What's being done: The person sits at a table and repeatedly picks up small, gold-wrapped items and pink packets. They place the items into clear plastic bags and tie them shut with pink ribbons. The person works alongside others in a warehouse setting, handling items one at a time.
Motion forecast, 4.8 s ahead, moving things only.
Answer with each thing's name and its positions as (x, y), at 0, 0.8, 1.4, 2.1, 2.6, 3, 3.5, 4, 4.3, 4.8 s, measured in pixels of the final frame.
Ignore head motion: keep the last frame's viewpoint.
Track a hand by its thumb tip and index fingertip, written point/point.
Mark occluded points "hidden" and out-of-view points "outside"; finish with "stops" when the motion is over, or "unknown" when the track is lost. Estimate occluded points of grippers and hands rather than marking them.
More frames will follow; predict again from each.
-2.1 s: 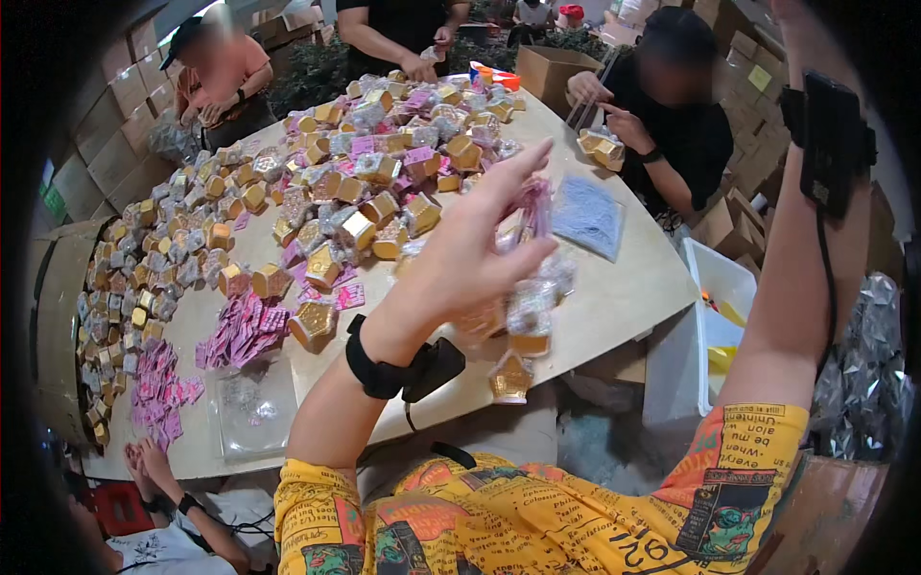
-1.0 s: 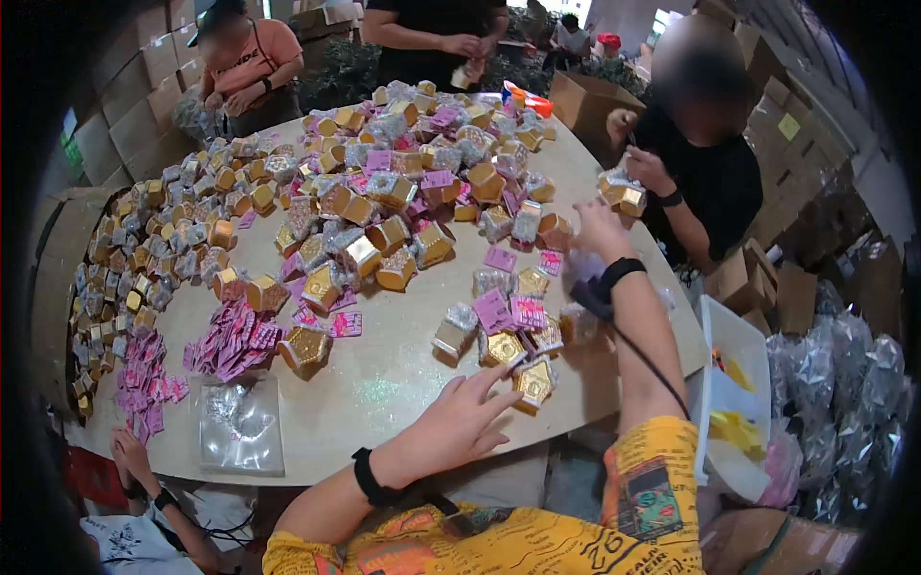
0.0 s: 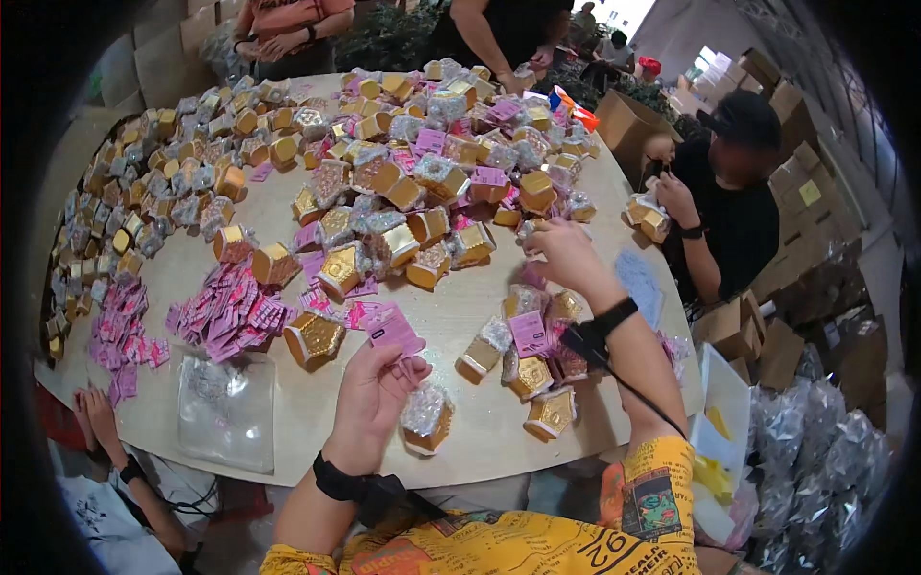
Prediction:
bunch of gold boxes with pink tags: (417, 395) (417, 392) (441, 374) (472, 351) (422, 352) (414, 352) (443, 379) (430, 369) (437, 385) (427, 392)
left hand: (395, 348)/(399, 333) (424, 338)/(442, 339) (415, 312)/(436, 298) (466, 312)/(466, 295) (426, 314)/(427, 304) (418, 304)/(428, 307) (451, 326)/(456, 318) (437, 316)/(441, 303) (447, 329)/(449, 315) (400, 352)/(436, 315)
right hand: (537, 272)/(532, 258) (568, 254)/(569, 252) (542, 272)/(543, 265) (488, 298)/(470, 284) (532, 204)/(547, 200) (581, 179)/(574, 171) (482, 181)/(484, 170) (555, 215)/(548, 199) (467, 320)/(465, 312) (447, 337)/(440, 326)

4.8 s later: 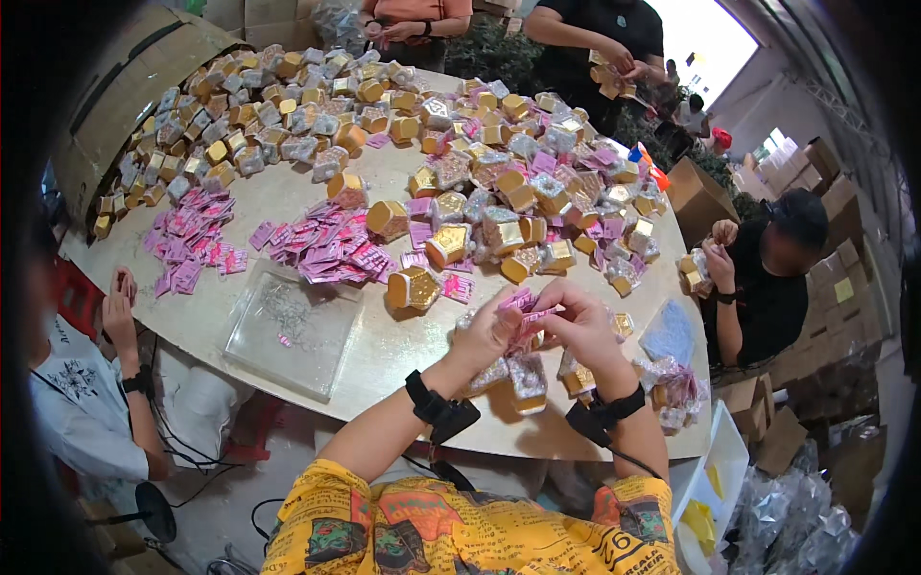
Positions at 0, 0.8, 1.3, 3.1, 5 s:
bunch of gold boxes with pink tags: (511, 359) (479, 368) (460, 354) (514, 378) (509, 370)
left hand: (511, 314)/(531, 300) (517, 331)/(511, 324) (528, 361)/(505, 330) (538, 327)/(548, 329) (546, 331)/(551, 332)
right hand: (539, 318)/(535, 307) (457, 301)/(467, 286) (503, 253)/(506, 242) (528, 352)/(536, 298) (700, 304)/(701, 312)

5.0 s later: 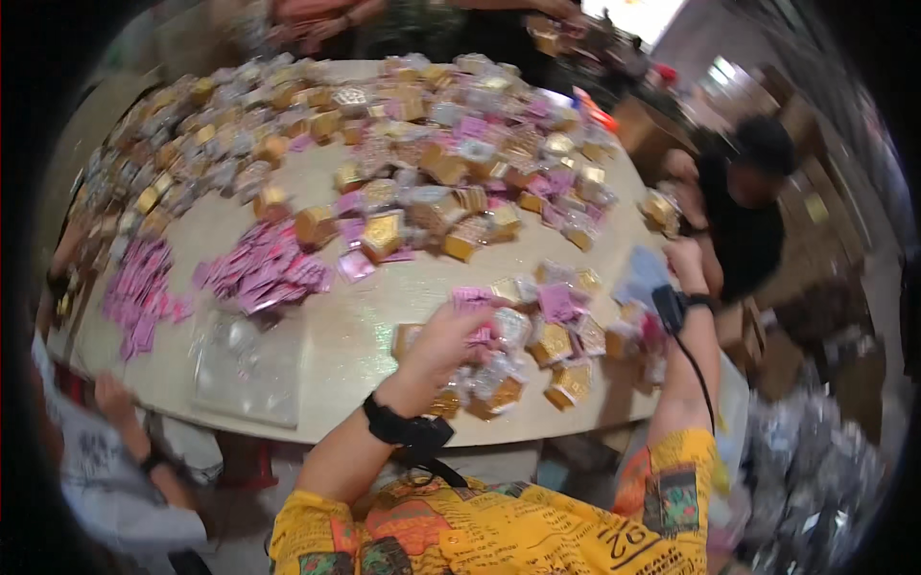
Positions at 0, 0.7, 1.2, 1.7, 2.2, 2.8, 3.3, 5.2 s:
bunch of gold boxes with pink tags: (472, 362) (453, 358) (439, 345) (439, 350) (441, 356) (441, 364) (439, 361) (445, 347)
thin white string: hidden hidden (447, 267) (449, 277) (449, 295) hidden hidden hidden
left hand: (503, 313)/(511, 312) (465, 293)/(476, 295) (438, 280)/(447, 282) (440, 288)/(450, 281) (445, 289)/(450, 298) (448, 298)/(455, 306) (453, 294)/(461, 304) (490, 339)/(497, 318)
right hand: (675, 250)/(678, 258) (466, 109)/(469, 118) (459, 233)/(457, 235) (469, 252)/(464, 252) (462, 289)/(456, 263) (456, 302)/(455, 295) (463, 308)/(457, 288) (505, 307)/(504, 307)

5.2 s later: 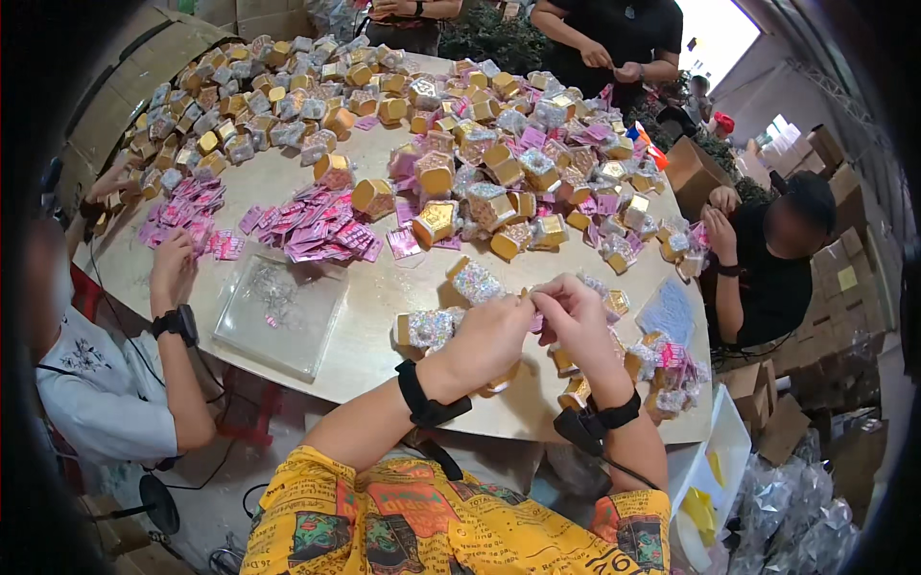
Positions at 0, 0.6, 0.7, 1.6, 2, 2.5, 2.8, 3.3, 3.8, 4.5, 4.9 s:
bunch of gold boxes with pink tags: (475, 328) (493, 341) (493, 342) (487, 332) (494, 341) (500, 337) (503, 337) (503, 339) (502, 342) (467, 330) (464, 336)
thin white string: hidden hidden hidden (554, 274) (557, 276) (561, 257) (553, 262) (566, 259) (557, 263) hidden hidden
left hand: (518, 328)/(528, 310) (517, 278)/(526, 281) (518, 280)/(523, 277) (500, 254)/(500, 258) (525, 248)/(525, 255) (538, 250)/(535, 256) (550, 248)/(547, 254) (550, 255)/(547, 259) (554, 261)/(550, 267) (551, 273)/(544, 277) (544, 306)/(531, 302)
right hand: (539, 299)/(537, 300) (528, 263)/(532, 269) (526, 265)/(530, 271) (607, 285)/(606, 284) (592, 286)/(592, 278) (586, 262)/(588, 256) (560, 274)/(566, 265) (582, 267)/(584, 265) (565, 264)/(565, 263) (663, 252)/(656, 251) (655, 307)/(667, 288)

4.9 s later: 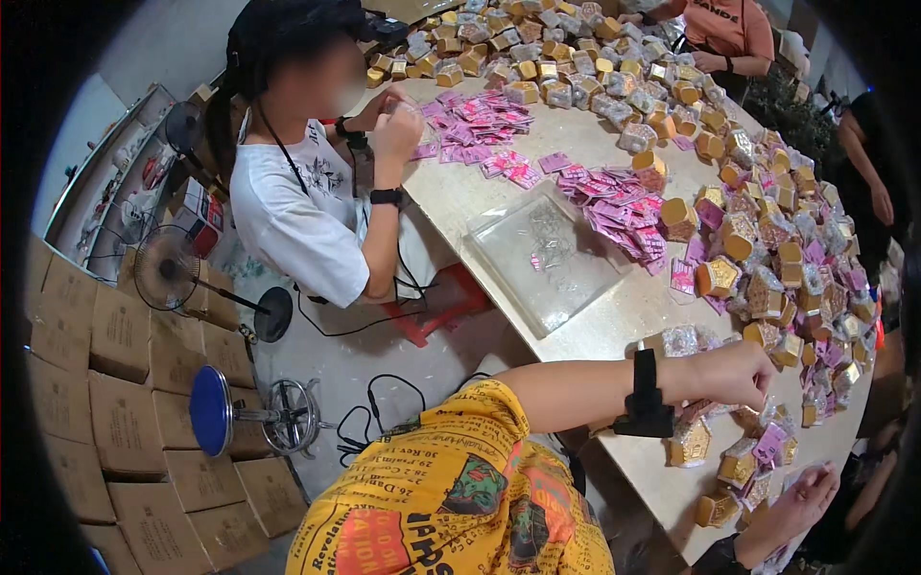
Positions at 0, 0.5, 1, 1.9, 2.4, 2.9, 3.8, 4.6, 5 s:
bunch of gold boxes with pink tags: (679, 391) (692, 387) (697, 388) (814, 483) (831, 480) (814, 451) (790, 418) stops
bunch of gold boxes with pink tags: hidden hidden hidden hidden hidden hidden (723, 277) (738, 272) (674, 423)
clear plastic tray: (547, 259) (547, 259) (547, 259) (547, 259) (547, 259) (547, 259) (546, 256) (575, 285) (575, 285)
left hand: (760, 414)/(754, 403) (768, 422)/(767, 424) (772, 396)/(768, 409) (763, 397)/(765, 396) (755, 390)/(779, 358) (691, 358)/(705, 345) (514, 315)/(513, 273) (629, 344)/(642, 353) (680, 348)/(694, 359)
right hand: (812, 475)/(828, 465) (789, 434)/(791, 424) (773, 418)/(774, 386) unknown

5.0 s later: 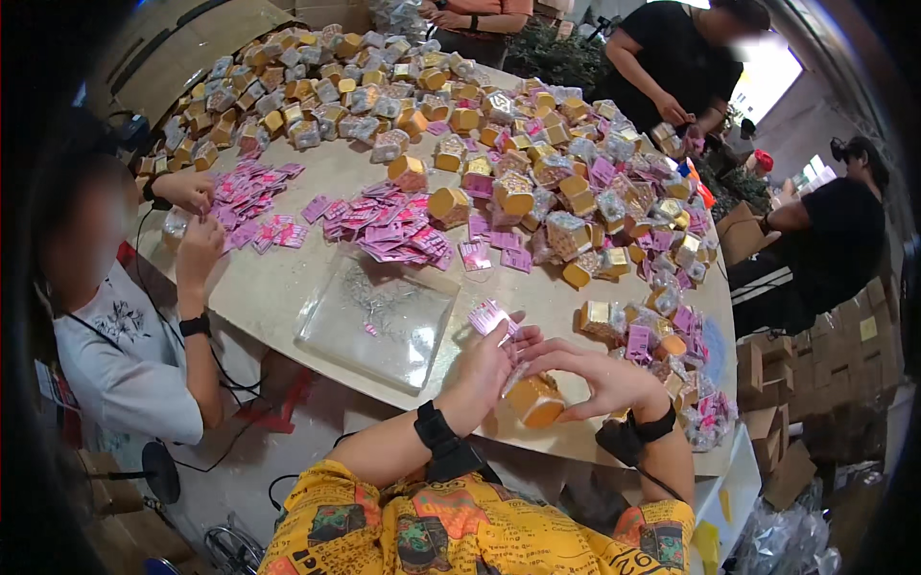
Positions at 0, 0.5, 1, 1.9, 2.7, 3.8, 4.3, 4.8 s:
bunch of gold boxes with pink tags: (530, 391) (516, 393) (533, 368) (512, 365) (521, 369) (555, 360) (541, 357) (531, 342)
left hand: (504, 319)/(523, 319) (507, 336)/(516, 321) (535, 321)/(528, 331) (531, 328)/(522, 305) (532, 328)/(530, 325) (547, 319)/(557, 324) (543, 310)/(559, 330) (560, 330)/(549, 313)
right hand: (568, 409)/(532, 367) (521, 266)/(527, 263) (549, 307)/(549, 303) (588, 287)/(585, 276) (565, 296)/(557, 274) (593, 353)/(588, 347) (581, 276)/(582, 256) (631, 249)/(631, 237)

